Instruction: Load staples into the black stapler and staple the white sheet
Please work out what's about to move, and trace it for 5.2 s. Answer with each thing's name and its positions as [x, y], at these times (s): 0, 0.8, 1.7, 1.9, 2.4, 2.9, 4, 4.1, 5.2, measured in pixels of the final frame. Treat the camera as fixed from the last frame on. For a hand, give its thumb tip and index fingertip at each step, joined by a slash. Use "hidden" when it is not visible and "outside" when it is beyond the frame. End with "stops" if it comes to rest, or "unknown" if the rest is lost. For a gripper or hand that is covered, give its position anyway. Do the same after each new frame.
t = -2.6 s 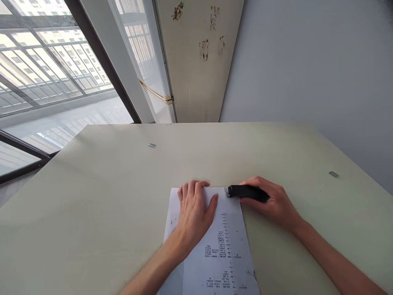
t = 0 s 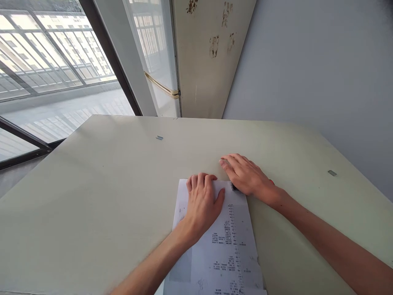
black stapler with orange button: [238, 188] [255, 186] [262, 188] [262, 188] [254, 187] [241, 188] stops
white printed sheet: [214, 241] [214, 241] [214, 241] [214, 241] [214, 241] [205, 231] [205, 221] [207, 221] [294, 196]
left hand: [219, 190]/[218, 181] [219, 190]/[219, 182] [217, 189]/[219, 181] [215, 188]/[218, 181] [214, 189]/[218, 182] [201, 180]/[202, 182] [176, 166]/[177, 168] [174, 165]/[174, 163] [191, 169]/[192, 166]
right hand: [223, 162]/[220, 163] [221, 165]/[219, 163] [218, 168]/[217, 162] [217, 169]/[217, 160] [221, 164]/[216, 160] [231, 164]/[224, 160] [219, 168]/[219, 180] [220, 167]/[221, 181] unknown

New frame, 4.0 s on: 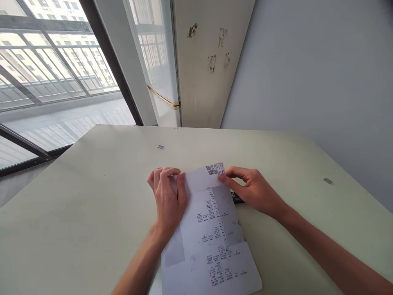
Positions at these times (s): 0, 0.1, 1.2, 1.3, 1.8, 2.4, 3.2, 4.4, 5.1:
black stapler with orange button: [240, 199] [240, 199] [240, 199] [240, 199] [240, 199] [240, 199] [240, 195] [229, 200] [227, 199]
white printed sheet: [208, 229] [210, 229] [293, 204] [299, 203] [305, 200] [298, 188] [302, 184] stops
left hand: [179, 175]/[180, 176] [177, 174]/[177, 172] [193, 177]/[194, 175] [195, 178]/[195, 176] [202, 183]/[201, 179] [205, 187]/[204, 182] [208, 188]/[207, 184] [221, 199]/[219, 199] [218, 198]/[217, 196]

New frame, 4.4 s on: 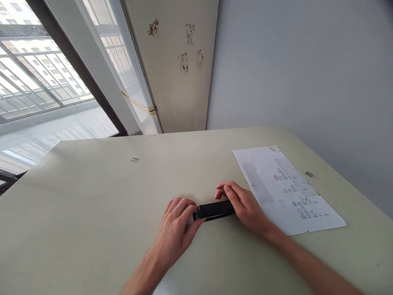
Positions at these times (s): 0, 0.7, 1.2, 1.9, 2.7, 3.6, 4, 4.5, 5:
black stapler with orange button: [216, 210] [214, 209] [214, 209] [214, 209] [214, 210] [214, 210] [214, 211] [212, 215] [213, 219]
silver strip of staples: hidden hidden hidden hidden hidden [184, 219] [184, 219] [182, 216] [179, 213]
left hand: [201, 218]/[200, 217] [199, 216]/[197, 214] [199, 217]/[197, 215] [199, 218]/[197, 216] [191, 213]/[191, 199] [172, 194]/[185, 198] [165, 191]/[181, 194] [167, 190]/[189, 189] [174, 194]/[190, 194]
right hand: [226, 187]/[218, 192] [228, 186]/[220, 189] [227, 186]/[220, 190] [227, 186]/[220, 190] [227, 186]/[221, 190] [227, 186]/[221, 191] [214, 217]/[213, 209] [213, 207]/[209, 212] [211, 204]/[204, 211]

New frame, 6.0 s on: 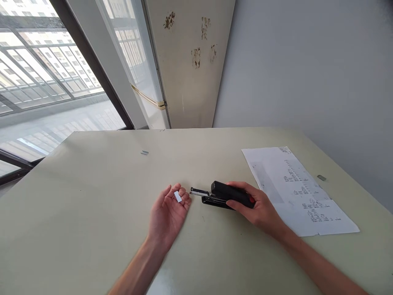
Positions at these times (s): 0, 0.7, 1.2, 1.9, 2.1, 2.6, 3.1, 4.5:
black stapler with orange button: [228, 196] [223, 209] [220, 210] [245, 215] [238, 213] [225, 210] [172, 176] [142, 158]
silver strip of staples: [178, 197] [187, 201] [181, 198] [222, 209] [238, 215] [273, 179] hidden [271, 181]
left hand: [173, 187]/[177, 187] [186, 190]/[191, 193] [178, 187]/[182, 188] [205, 184]/[230, 184] [218, 191]/[238, 190] [223, 219]/[221, 205] [174, 179]/[166, 173] [181, 189]/[171, 201]
right hand: [227, 202]/[225, 189] [220, 216]/[215, 204] [219, 217]/[213, 205] [226, 223]/[222, 200] [240, 222]/[235, 206] [273, 181]/[272, 176] [270, 194]/[264, 191] [243, 222]/[241, 225]

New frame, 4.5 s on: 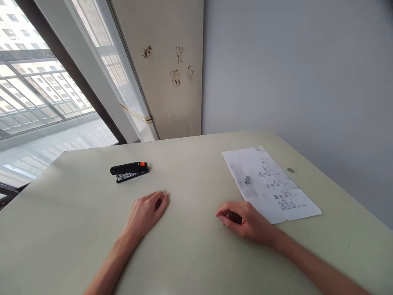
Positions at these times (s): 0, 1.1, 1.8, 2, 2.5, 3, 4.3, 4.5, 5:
white printed sheet: [267, 183] [267, 183] [267, 183] [267, 183] [265, 184] [247, 189] [159, 218] [143, 224] [143, 224]
silver strip of staples: [247, 179] [247, 179] [247, 179] [247, 179] [247, 179] [227, 183] [139, 218] [122, 224] [122, 224]
left hand: [166, 196]/[157, 209] [163, 196]/[156, 208] [148, 188]/[141, 183] [147, 188]/[141, 182] [152, 190]/[150, 184] [164, 196]/[163, 187] unknown
right hand: [222, 219]/[220, 223] [220, 218]/[223, 224] [220, 217]/[222, 222] [228, 203]/[228, 208] [257, 170]/[258, 174] [233, 185]/[233, 191] [235, 188]/[237, 198] stops

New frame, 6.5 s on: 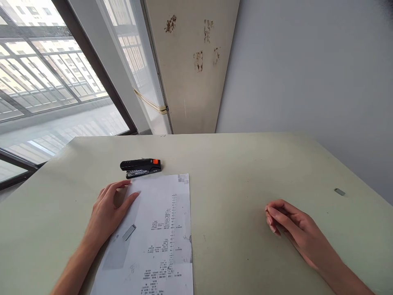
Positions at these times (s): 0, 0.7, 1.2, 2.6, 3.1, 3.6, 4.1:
black stapler with orange button: [141, 168] [141, 168] [141, 168] [144, 161] [238, 205] [254, 216] [251, 218]
left hand: [137, 193]/[130, 186] [131, 191]/[128, 185] [130, 191]/[128, 185] [145, 165]/[142, 159] [238, 210]/[234, 200] [257, 223]/[255, 215] [229, 228]/[228, 209]
right hand: [271, 208]/[269, 220] [271, 208]/[268, 220] [271, 208]/[270, 221] [267, 212]/[266, 225] [280, 199]/[269, 204] [274, 200]/[265, 205] [276, 202]/[265, 208]

